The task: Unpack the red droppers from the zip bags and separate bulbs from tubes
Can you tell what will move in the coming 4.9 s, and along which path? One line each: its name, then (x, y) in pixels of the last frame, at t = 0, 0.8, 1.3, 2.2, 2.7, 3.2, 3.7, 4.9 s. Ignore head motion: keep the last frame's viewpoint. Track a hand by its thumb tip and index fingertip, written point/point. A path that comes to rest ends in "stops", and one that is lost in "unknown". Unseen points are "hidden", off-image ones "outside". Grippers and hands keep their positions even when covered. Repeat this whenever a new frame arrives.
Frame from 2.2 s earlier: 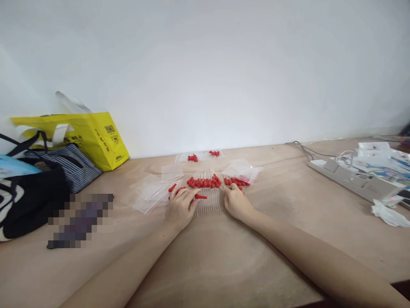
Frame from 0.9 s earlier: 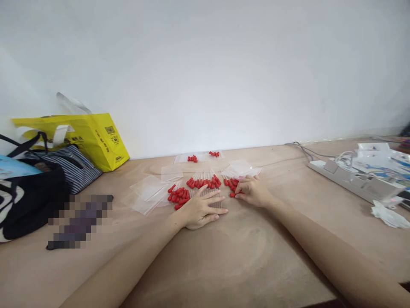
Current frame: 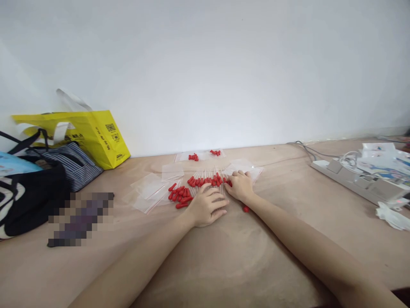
red rubber bulb: (246, 209) (199, 195) (177, 191) hidden hidden hidden hidden hidden
red rubber bulb: (229, 182) (228, 178) (221, 184) (206, 200) (207, 201) (188, 195) (190, 218) (194, 206)
clear dropper tube: hidden (220, 173) (212, 180) (216, 196) (215, 201) (222, 190) (227, 198) (223, 199)
left hand: (227, 212)/(232, 206) (201, 196)/(197, 198) (185, 190)/(179, 191) (209, 198)/(206, 199) (203, 203)/(210, 203) (186, 197)/(191, 195) (187, 192)/(189, 189) (191, 206)/(188, 208)
right hand: (226, 183)/(229, 184) (232, 179)/(233, 183) (225, 187)/(227, 190) (215, 196)/(213, 193) (215, 200)/(214, 203) (225, 191)/(224, 191) (233, 194)/(226, 189) (223, 185)/(221, 183)

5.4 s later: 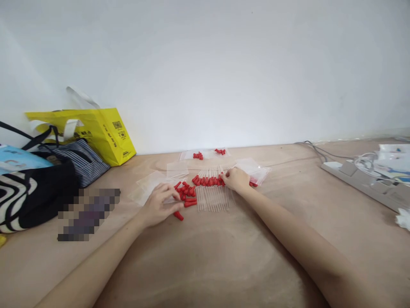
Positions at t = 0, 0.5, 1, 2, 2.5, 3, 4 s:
red rubber bulb: (179, 216) (175, 186) (173, 181) (177, 185) (177, 185) (177, 185) hidden
red rubber bulb: (224, 180) (223, 176) (223, 171) (204, 202) (212, 203) (211, 204) (177, 186)
clear dropper tube: hidden hidden hidden (216, 200) (220, 202) (220, 204) (234, 194)
left hand: (182, 204)/(179, 200) (173, 194)/(172, 193) (181, 182)/(181, 182) (210, 204)/(203, 203) (211, 204)/(215, 202) (207, 205)/(212, 207) (182, 187)/(182, 179)
right hand: (223, 175)/(227, 178) (223, 175)/(228, 178) (225, 173)/(226, 176) (222, 203)/(214, 195) (221, 203)/(217, 202) (222, 204)/(220, 205) (241, 190)/(231, 182)

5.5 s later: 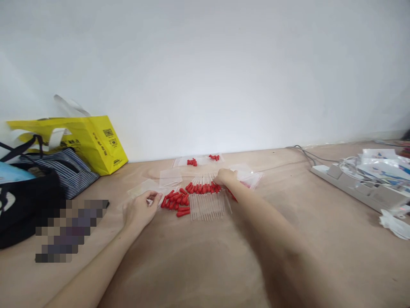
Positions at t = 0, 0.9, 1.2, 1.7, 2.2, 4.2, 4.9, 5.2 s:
red rubber bulb: (218, 186) (210, 212) (206, 210) (210, 214) (208, 216) (149, 201) (158, 200) (158, 200)
clear dropper tube: hidden (221, 208) (217, 209) (218, 214) (216, 216) (230, 204) hidden hidden
red rubber bulb: hidden (217, 188) (217, 188) (217, 188) (217, 188) hidden (202, 210) (199, 210)
clear dropper tube: hidden hidden hidden hidden hidden hidden (202, 191) (211, 209)
left hand: (160, 195)/(158, 197) (207, 214)/(210, 212) (203, 212)/(206, 210) (209, 215)/(214, 213) (202, 215)/(209, 215) (154, 192)/(155, 196) (203, 204)/(204, 209) (204, 211)/(199, 212)

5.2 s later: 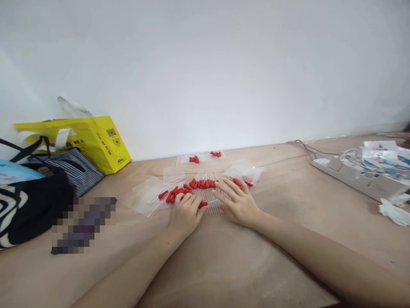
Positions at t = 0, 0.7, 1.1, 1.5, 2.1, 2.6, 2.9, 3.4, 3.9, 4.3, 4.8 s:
red rubber bulb: (203, 204) (208, 209) (206, 209) (190, 196) (155, 192) (154, 195) hidden hidden hidden hidden hidden
clear dropper tube: (214, 202) (216, 207) (215, 207) (224, 187) (229, 198) (231, 199) (231, 199) hidden hidden hidden hidden
red rubber bulb: hidden (217, 183) (217, 183) (217, 183) (217, 183) (217, 183) (215, 189) (211, 203) (211, 202) (214, 207) (214, 209)
clear dropper tube: hidden hidden hidden hidden hidden hidden hidden (216, 184) (222, 198) (222, 205) (221, 209)
left hand: (207, 204)/(203, 206) (204, 209)/(210, 209) (202, 208)/(210, 208) (189, 197)/(191, 194) (164, 191)/(156, 194) (163, 190)/(160, 193) (172, 193)/(169, 194) (214, 205)/(211, 197) (210, 203)/(213, 201) (215, 208)/(217, 202) (211, 206)/(214, 206)
right hand: (221, 204)/(213, 195) (219, 206)/(216, 210) (218, 205)/(217, 208) (228, 189)/(228, 191) (235, 195)/(232, 191) (223, 181)/(224, 183) unknown

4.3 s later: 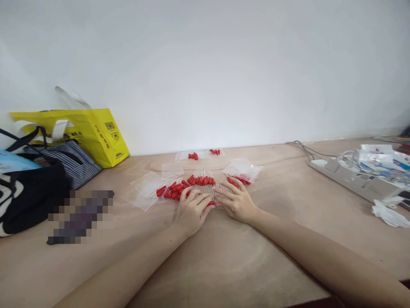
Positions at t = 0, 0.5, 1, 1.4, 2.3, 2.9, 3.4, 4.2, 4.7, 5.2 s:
red rubber bulb: (211, 203) (211, 205) (210, 205) (210, 205) (160, 183) (157, 187) hidden hidden hidden hidden
clear dropper tube: (219, 202) (218, 206) (219, 206) (218, 206) (229, 194) (228, 195) (231, 195) hidden hidden hidden
red rubber bulb: (212, 181) (212, 181) (212, 181) (212, 181) (212, 181) (212, 181) (213, 181) (204, 197) (197, 198) (201, 201)
clear dropper tube: hidden hidden hidden hidden hidden hidden (212, 173) (217, 192) (213, 191) (218, 194)
left hand: (212, 204)/(215, 199) (208, 203)/(212, 202) (205, 205)/(211, 206) (205, 205)/(211, 206) (162, 184)/(159, 179) (163, 184)/(162, 185) (193, 196)/(194, 197) (203, 199)/(204, 187) (199, 199)/(201, 200) (202, 202)/(203, 202)
right hand: (219, 203)/(213, 200) (219, 204)/(215, 204) (218, 204)/(218, 205) (219, 205)/(218, 205) (234, 191)/(229, 191) (229, 191)/(228, 188) (217, 177)/(218, 177) (213, 191)/(216, 189) (235, 195)/(234, 186) (235, 195)/(232, 184)

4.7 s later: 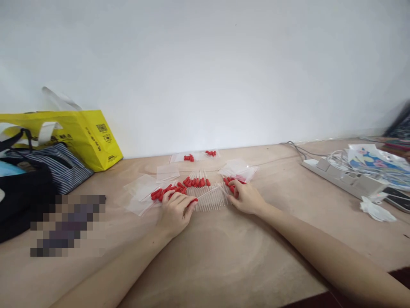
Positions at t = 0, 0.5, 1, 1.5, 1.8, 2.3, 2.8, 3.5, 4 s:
red rubber bulb: (193, 200) (197, 203) (198, 203) (202, 204) (203, 203) (204, 207) (183, 190) (158, 191) (157, 192)
clear dropper tube: (209, 192) (214, 196) (213, 196) (211, 201) (212, 203) (212, 206) (221, 184) (226, 196) (229, 197)
left hand: (195, 201)/(197, 202) (198, 204)/(200, 204) (199, 204)/(200, 204) (202, 205)/(204, 204) (203, 204)/(207, 199) (199, 205)/(205, 206) (184, 192)/(186, 185) (167, 188)/(163, 189) (163, 187)/(163, 186)
right hand: (231, 196)/(230, 187) (231, 196)/(228, 185) (227, 189)/(225, 185) (212, 204)/(206, 200) (213, 203)/(207, 204) (215, 205)/(211, 207) (232, 188)/(227, 184) (224, 193)/(224, 192) (211, 179)/(211, 177)

